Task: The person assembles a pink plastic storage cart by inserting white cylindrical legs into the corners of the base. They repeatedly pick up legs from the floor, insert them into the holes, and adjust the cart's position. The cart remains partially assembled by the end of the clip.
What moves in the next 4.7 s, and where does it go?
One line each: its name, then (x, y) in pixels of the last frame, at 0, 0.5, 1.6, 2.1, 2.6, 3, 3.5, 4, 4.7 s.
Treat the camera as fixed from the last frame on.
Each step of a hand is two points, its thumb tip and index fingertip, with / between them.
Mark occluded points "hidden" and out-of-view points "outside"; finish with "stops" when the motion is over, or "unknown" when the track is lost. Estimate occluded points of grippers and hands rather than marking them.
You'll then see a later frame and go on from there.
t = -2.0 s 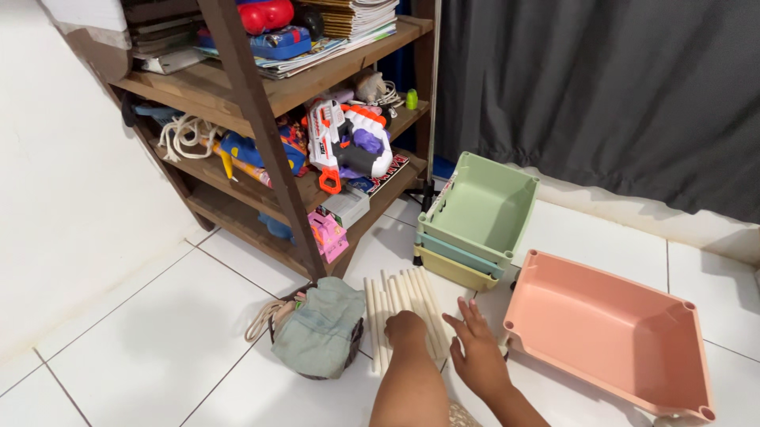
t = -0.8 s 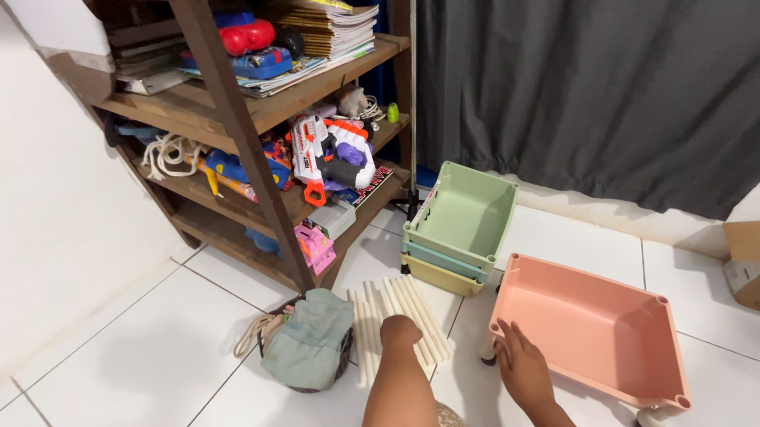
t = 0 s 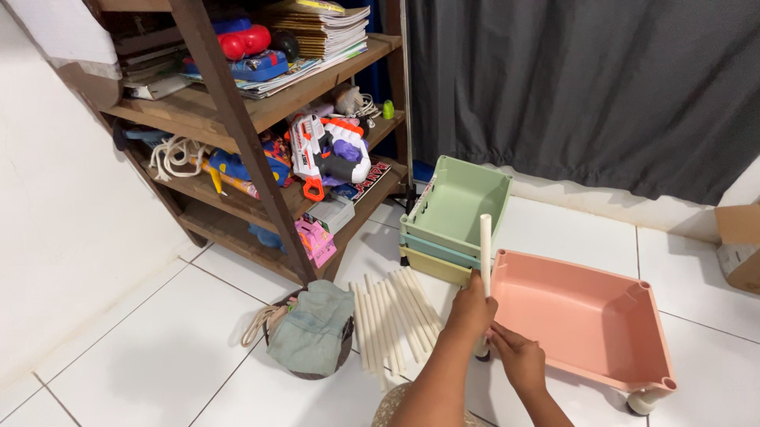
white cylindrical leg: (486, 268) (484, 280) (492, 290) (490, 289) (491, 286) (492, 287) (499, 289) stops
left hand: (490, 297)/(476, 269) (490, 309)/(483, 278) (492, 320)/(493, 312) (488, 319)/(491, 313) (490, 319)/(492, 315) (489, 325)/(491, 315) (418, 300)/(419, 293) (392, 324)/(391, 319) (395, 329)/(386, 313)

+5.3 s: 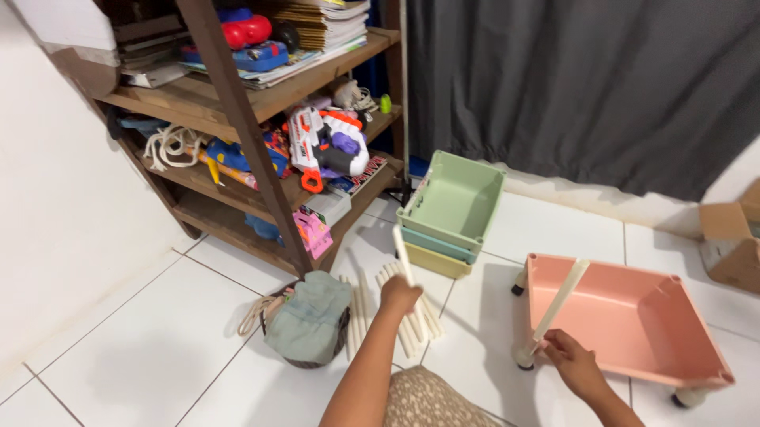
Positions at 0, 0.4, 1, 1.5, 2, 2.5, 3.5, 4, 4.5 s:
pink plastic cart base: (620, 320) (626, 331) (595, 308) (578, 300) (576, 300) (566, 297) (568, 290) stops
white cylindrical leg: (559, 301) (596, 341) (603, 339) (614, 336) (626, 335) (634, 333) (643, 325) stops
white cylindrical leg: (410, 281) (488, 246) (502, 259) (506, 268) (504, 269) (508, 266) (504, 265) (505, 269) (497, 265)
left hand: (421, 288)/(410, 291) (506, 258)/(492, 244) (511, 278)/(503, 264) (505, 297)/(501, 266) (510, 292)/(503, 275) (512, 294)/(505, 276) (504, 301)/(496, 290) stops
right hand: (544, 343)/(543, 337) (550, 374)/(561, 369) (565, 375)/(565, 363) (574, 364)/(569, 360) (589, 368)/(580, 360) (594, 367)/(613, 347) (571, 373)/(567, 339) stops

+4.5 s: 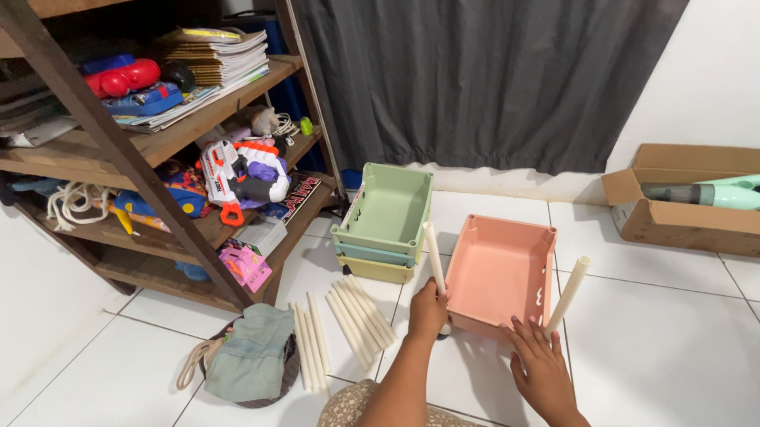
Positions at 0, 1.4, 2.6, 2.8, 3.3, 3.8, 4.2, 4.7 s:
white cylindrical leg: (436, 264) (441, 263) (452, 264) (442, 260) (451, 267) (441, 261) (449, 268) (446, 264)

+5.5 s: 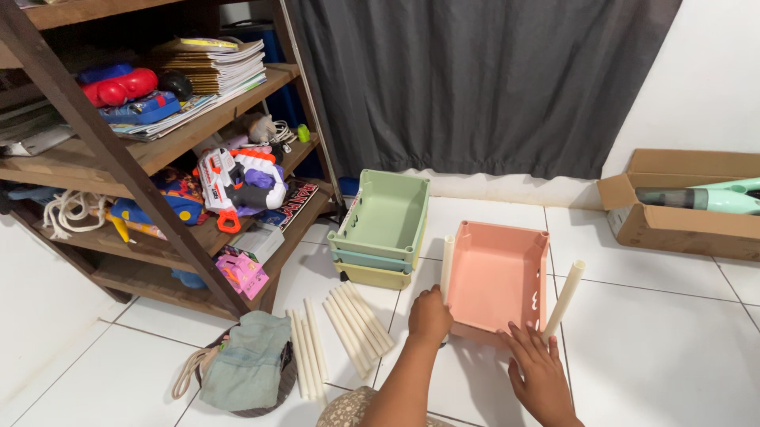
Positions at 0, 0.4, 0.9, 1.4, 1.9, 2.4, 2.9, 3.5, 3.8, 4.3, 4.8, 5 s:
left hand: (447, 308)/(437, 293) (446, 306)/(437, 294) (442, 306)/(441, 292) (443, 307)/(436, 290) (442, 307)/(434, 295) (450, 297)/(441, 293) (447, 299)/(445, 297) (444, 303)/(446, 293) (437, 308)/(435, 297) (377, 312)/(374, 308) (373, 330)/(357, 323) (371, 327)/(355, 321)
right hand: (514, 362)/(502, 328) (514, 362)/(502, 328) (514, 362)/(501, 327) (514, 361)/(501, 327) (513, 362)/(500, 328) (514, 361)/(503, 330) (514, 362)/(501, 328) (514, 362)/(502, 327) (515, 360)/(503, 328) (469, 363)/(461, 334) (374, 352)/(370, 326) (369, 354)/(369, 339)

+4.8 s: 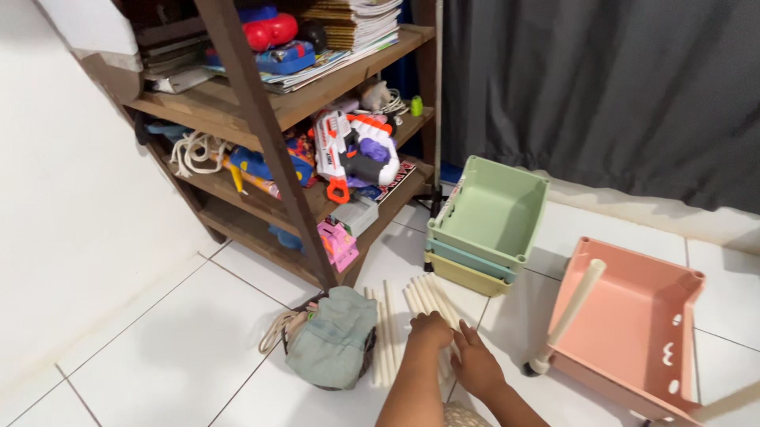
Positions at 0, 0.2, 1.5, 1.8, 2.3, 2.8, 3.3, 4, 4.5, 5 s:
pink plastic cart base: (626, 326) (626, 326) (626, 326) (626, 326) (626, 326) (623, 324) (641, 329) (666, 337) (693, 349) (680, 363)
white cylindrical leg: hidden hidden (440, 309) (441, 278) (510, 252) (549, 273) (568, 288) (568, 287) (565, 287) (540, 270)
left hand: (453, 333)/(435, 320) (454, 331)/(436, 318) (445, 332)/(434, 322) (453, 308)/(443, 316) (524, 300)/(514, 296) (542, 322)/(533, 314) (551, 330)/(543, 319) (552, 330)/(542, 319) (551, 331)/(542, 319) (549, 321)/(540, 308)
right hand: (454, 358)/(452, 329) (445, 358)/(446, 341) (460, 348)/(459, 322) (448, 320)/(463, 305) (518, 333)/(547, 317) (552, 352)/(560, 341) (576, 357)/(587, 356) (575, 389)/(585, 346) (631, 385)/(650, 354) (680, 414)/(672, 400)

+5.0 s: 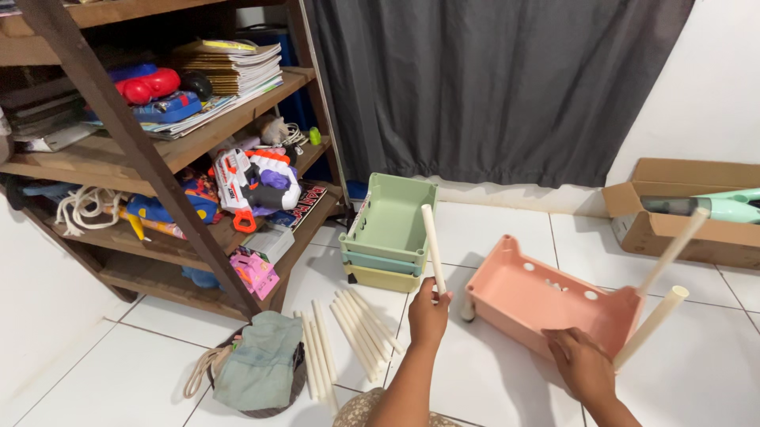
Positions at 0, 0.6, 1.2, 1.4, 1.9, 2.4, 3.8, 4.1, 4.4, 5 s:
pink plastic cart base: (552, 306) (530, 312) (528, 310) (527, 310) (527, 311) (527, 311) (529, 312) (529, 312) (530, 311) (537, 315)
white cylindrical leg: (435, 255) (443, 275) (447, 278) (446, 278) (446, 280) (450, 282) (448, 283) (445, 278) (438, 277) (446, 284)
left hand: (449, 296)/(441, 287) (452, 309)/(444, 292) (454, 311)/(444, 292) (454, 311)/(445, 293) (453, 313)/(444, 297) (450, 314)/(441, 295) (450, 316)/(442, 299) (450, 315)/(441, 301) (450, 313)/(441, 303) (451, 315)/(439, 296)
right hand: (553, 343)/(548, 334) (538, 354)/(535, 346) (536, 356)/(533, 348) (535, 356)/(533, 348) (536, 356)/(534, 348) (535, 357)/(533, 348) (537, 358)/(533, 349) (535, 358)/(533, 349) (535, 358)/(533, 348) (475, 276)/(479, 259)

